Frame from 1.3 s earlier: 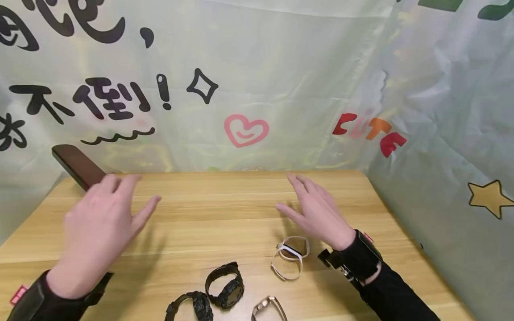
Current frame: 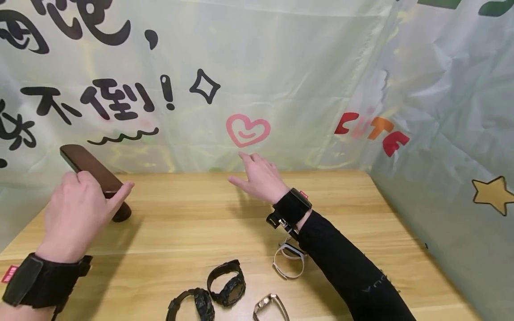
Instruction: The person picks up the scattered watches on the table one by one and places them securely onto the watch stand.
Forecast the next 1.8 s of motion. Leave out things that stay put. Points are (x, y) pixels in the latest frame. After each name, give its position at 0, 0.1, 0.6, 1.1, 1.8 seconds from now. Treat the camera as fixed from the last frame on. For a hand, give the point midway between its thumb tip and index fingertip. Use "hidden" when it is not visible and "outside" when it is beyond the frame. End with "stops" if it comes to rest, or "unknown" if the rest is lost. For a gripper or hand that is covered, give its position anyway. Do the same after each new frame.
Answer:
dark wooden T-shaped watch stand: (96, 174) (96, 173) (102, 171) (118, 170) (155, 171)
left hand: (112, 191) (110, 194) (108, 195) (115, 198) (142, 190)
right hand: (238, 165) (236, 164) (232, 165) stops

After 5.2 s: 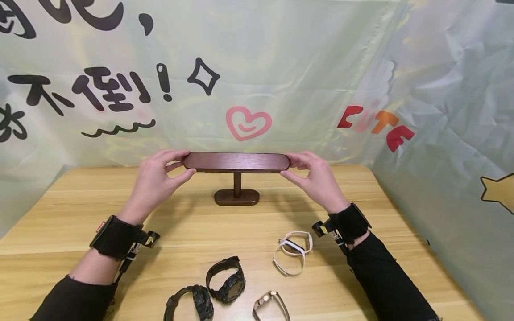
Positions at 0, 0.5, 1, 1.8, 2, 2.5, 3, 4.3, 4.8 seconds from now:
left hand: (195, 162) (197, 164) (196, 163) (196, 163) (196, 163) (195, 163) (195, 163) (236, 224) (243, 275)
right hand: (288, 165) (290, 163) (290, 164) (290, 164) (290, 164) (290, 164) (290, 164) (283, 177) (276, 200)

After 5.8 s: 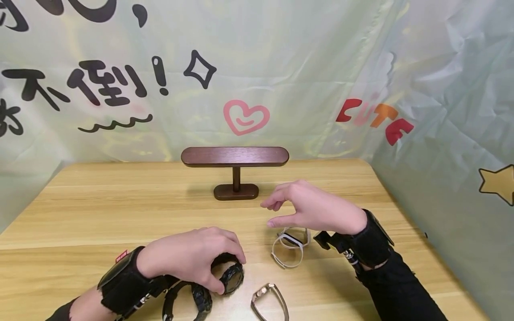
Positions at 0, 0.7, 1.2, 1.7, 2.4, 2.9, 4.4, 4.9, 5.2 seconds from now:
black digital sports watch: (228, 273) (228, 267) (229, 255) (230, 224) (227, 205) (223, 191) (228, 188) stops
left hand: (238, 280) (237, 274) (235, 260) (234, 229) (229, 209) (225, 197) (230, 193) stops

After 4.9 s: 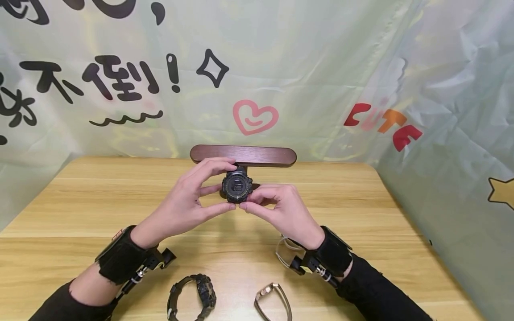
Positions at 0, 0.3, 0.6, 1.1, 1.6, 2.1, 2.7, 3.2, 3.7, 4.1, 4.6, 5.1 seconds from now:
black digital sports watch: (236, 185) (237, 185) (242, 179) (256, 170) (275, 165) (288, 161) (305, 153) (308, 152) (303, 155) (297, 156) (287, 158) (277, 158)
left hand: (239, 190) (240, 189) (235, 182) (218, 165) (203, 157) (200, 159) stops
right hand: (247, 208) (248, 207) (251, 203) (263, 194) (282, 187) (294, 183) (310, 174) (314, 172) (310, 173) (305, 174) (295, 175) (283, 176)

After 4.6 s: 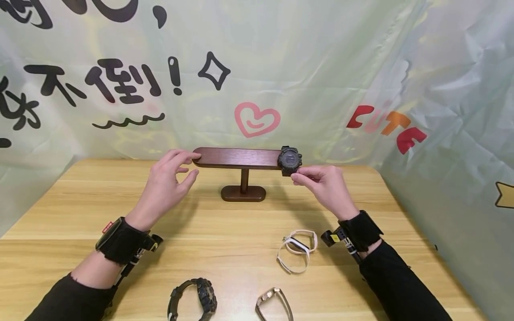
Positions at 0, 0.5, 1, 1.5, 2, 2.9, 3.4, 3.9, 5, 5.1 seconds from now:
black digital sports watch: (289, 160) (278, 161) (270, 160) (261, 160) (256, 161) stops
left hand: (201, 163) (201, 164) (201, 164) (201, 164) (201, 164) (202, 165) (202, 165) (203, 167) (223, 182) (227, 187)
right hand: (296, 178) (285, 179) (276, 178) (269, 178) (263, 178) (264, 178) (267, 180) (271, 189) (283, 261) (283, 267)

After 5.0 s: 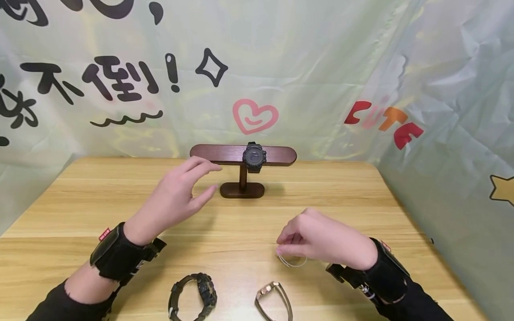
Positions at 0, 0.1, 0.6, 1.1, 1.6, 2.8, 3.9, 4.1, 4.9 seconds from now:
gold watch with white dial and leather strap: (273, 300) (273, 300) (273, 300) (274, 301) (273, 297) (267, 285) (255, 240) (255, 234) (257, 223)
left hand: (222, 178) (225, 184) (235, 203) (237, 209) (237, 212) (237, 213) (239, 213) (240, 210) (253, 220)
right hand: (281, 256) (282, 262) (287, 291) (287, 292) (279, 282) (270, 272) (265, 230) (266, 225) (272, 214)

